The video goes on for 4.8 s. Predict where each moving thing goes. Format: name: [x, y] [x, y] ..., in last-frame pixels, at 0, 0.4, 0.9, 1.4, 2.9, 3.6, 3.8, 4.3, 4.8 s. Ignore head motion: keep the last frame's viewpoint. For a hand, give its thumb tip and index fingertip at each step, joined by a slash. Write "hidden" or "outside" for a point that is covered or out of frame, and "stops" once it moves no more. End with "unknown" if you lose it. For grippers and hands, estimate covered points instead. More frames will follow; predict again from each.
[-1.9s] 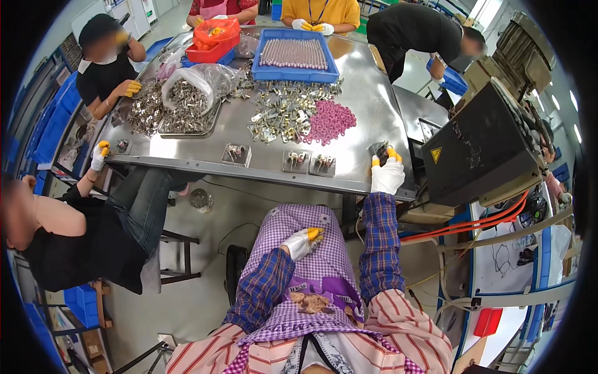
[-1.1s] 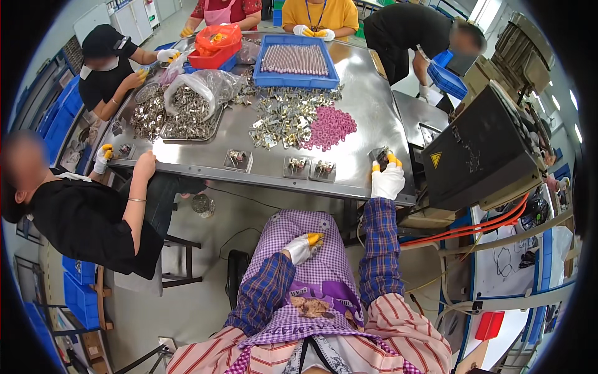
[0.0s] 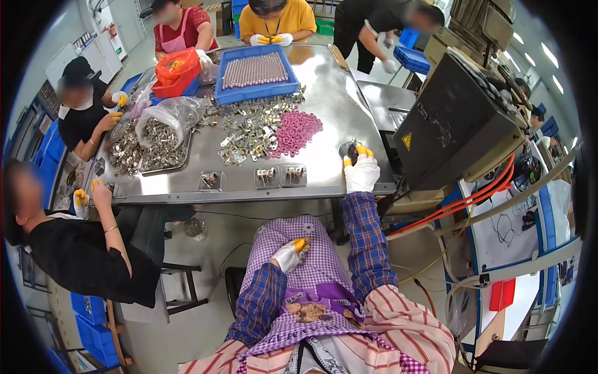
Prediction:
small metal assembly jig: [349, 150] [350, 148] [351, 149] [354, 149] [349, 149] [348, 151] [349, 147] [351, 134] [360, 139]
small metal assembly jig: [211, 180] [211, 180] [211, 180] [211, 180] [241, 178] stops
flat metal tab with hole: [305, 249] [305, 248] hidden hidden hidden hidden [377, 325] [422, 333] [462, 362]
left hand: [301, 243]/[306, 239] [302, 244]/[306, 238] [304, 241]/[310, 238] [308, 239]/[313, 236] [224, 181]/[224, 178] [387, 331]/[408, 314] [446, 343]/[462, 329] outside [402, 323]/[428, 314]
right hand: [349, 159]/[360, 148] [349, 160]/[361, 149] [347, 157]/[361, 152] [352, 155]/[364, 144] [349, 157]/[359, 144] [347, 159]/[358, 148] [347, 154]/[357, 145] [348, 142]/[357, 137] [351, 142]/[357, 141]

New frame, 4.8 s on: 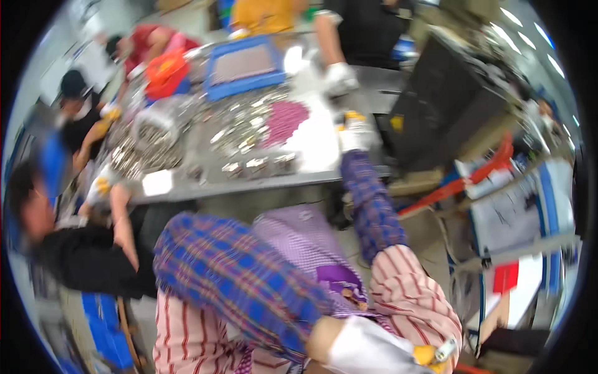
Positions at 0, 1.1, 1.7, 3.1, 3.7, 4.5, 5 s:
small metal assembly jig: [233, 169] [233, 169] [233, 169] [233, 169] [233, 169] [221, 174] [222, 173]
flat metal tab with hole: [446, 351] [295, 235] [295, 231] hidden hidden hidden hidden
left hand: [381, 305]/[405, 297] [286, 228]/[293, 224] [289, 223]/[295, 219] [223, 154]/[219, 147] [166, 171]/[163, 170] [190, 173]/[187, 170] [258, 151]/[254, 145]
right hand: [336, 124]/[343, 122] [322, 121]/[326, 116] [300, 140]/[299, 131] [334, 122]/[342, 113] [338, 115]/[346, 105] [302, 133]/[306, 127] [287, 161]/[284, 154]

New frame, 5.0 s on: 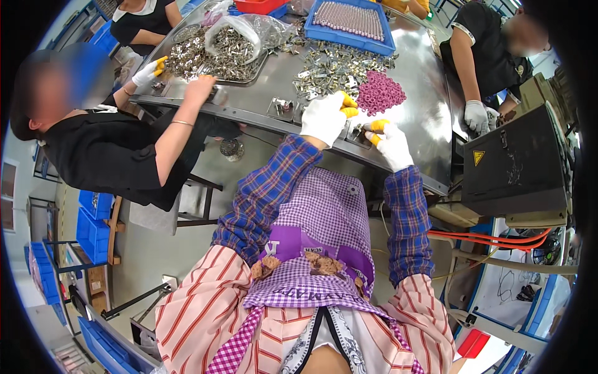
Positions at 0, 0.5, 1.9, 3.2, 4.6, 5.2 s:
small metal assembly jig: [361, 134] [367, 135] [428, 115] hidden hidden hidden
small metal assembly jig: hidden hidden [357, 132] [374, 139] [379, 137] [379, 139]
small metal assembly jig: [325, 118] [364, 125] stops
small metal assembly jig: hidden [250, 99] [281, 106] [297, 113] stops
left hand: [352, 112]/[350, 105] [357, 124]/[351, 113] [265, 97]/[259, 96] [357, 110]/[354, 97] [363, 140]/[360, 133] [380, 128]/[372, 123]
right hand: [370, 137]/[370, 129] [366, 139]/[370, 129] [425, 120]/[435, 117] [385, 144]/[384, 136] [382, 139]/[383, 132] [382, 141]/[386, 131]

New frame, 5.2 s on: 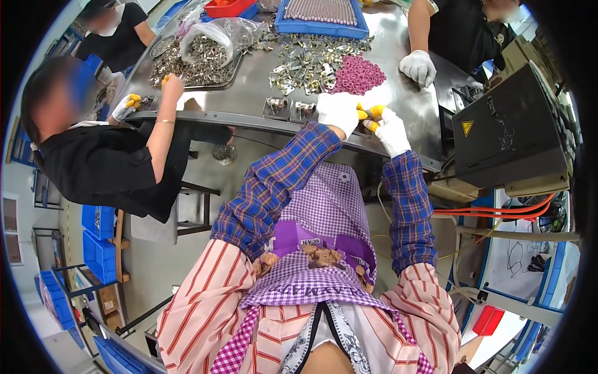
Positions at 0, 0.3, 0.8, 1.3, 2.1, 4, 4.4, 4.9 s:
small metal assembly jig: [365, 123] [362, 129] [387, 115] [414, 96] [419, 94] hidden hidden hidden
small metal assembly jig: [324, 106] [324, 106] [324, 106] [324, 106] [347, 113] [352, 117] stops
small metal assembly jig: [304, 111] [304, 111] [304, 111] [304, 111] [326, 114] [336, 115] stops
small metal assembly jig: [276, 107] [276, 107] [276, 107] [276, 107] [300, 111] [302, 106] stops
left hand: [362, 112]/[354, 109] [361, 115]/[353, 108] [320, 89]/[320, 80] [276, 85]/[274, 81] [278, 101]/[276, 97] [358, 136]/[348, 115] [360, 142]/[349, 115] [357, 145]/[349, 116]
right hand: [367, 125]/[370, 115] [367, 136]/[369, 119] [388, 127]/[393, 112] [409, 99]/[422, 98] [413, 98]/[425, 96] [367, 123]/[362, 112] stops

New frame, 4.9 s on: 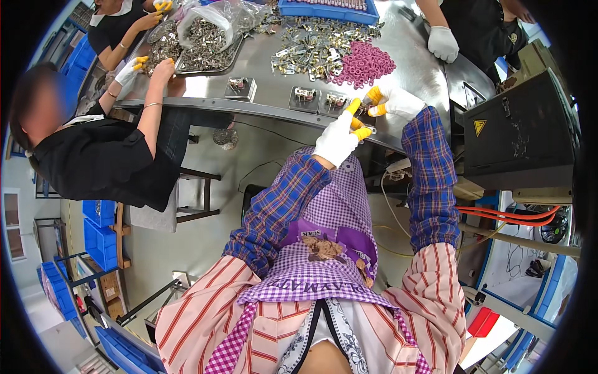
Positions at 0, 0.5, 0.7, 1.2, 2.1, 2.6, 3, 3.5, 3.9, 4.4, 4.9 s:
small metal assembly jig: [366, 111] [366, 113] [367, 115] [369, 111] [380, 112] [427, 93] [432, 87] hidden hidden hidden hidden
small metal assembly jig: [335, 103] [335, 103] [335, 103] [335, 103] [335, 103] [335, 103] [335, 103] [335, 103] [356, 110] [369, 113] [400, 100]
left hand: [364, 136]/[356, 105] [363, 137]/[352, 108] [360, 138]/[352, 117] [365, 101]/[360, 95] [322, 83]/[316, 66] [302, 93]/[292, 87] [311, 76]/[309, 67] [302, 75]/[298, 71] [333, 84]/[330, 79] [356, 102]/[352, 94] [311, 93]/[306, 82]
right hand: [375, 114]/[367, 103] [372, 117]/[368, 106] [373, 117]/[373, 108] [367, 113]/[370, 104] [387, 127]/[394, 110] [421, 95]/[432, 90] [424, 95]/[435, 89] [380, 91]/[385, 85] [373, 112]/[374, 105] [366, 118]/[369, 104] [397, 112]/[404, 101]

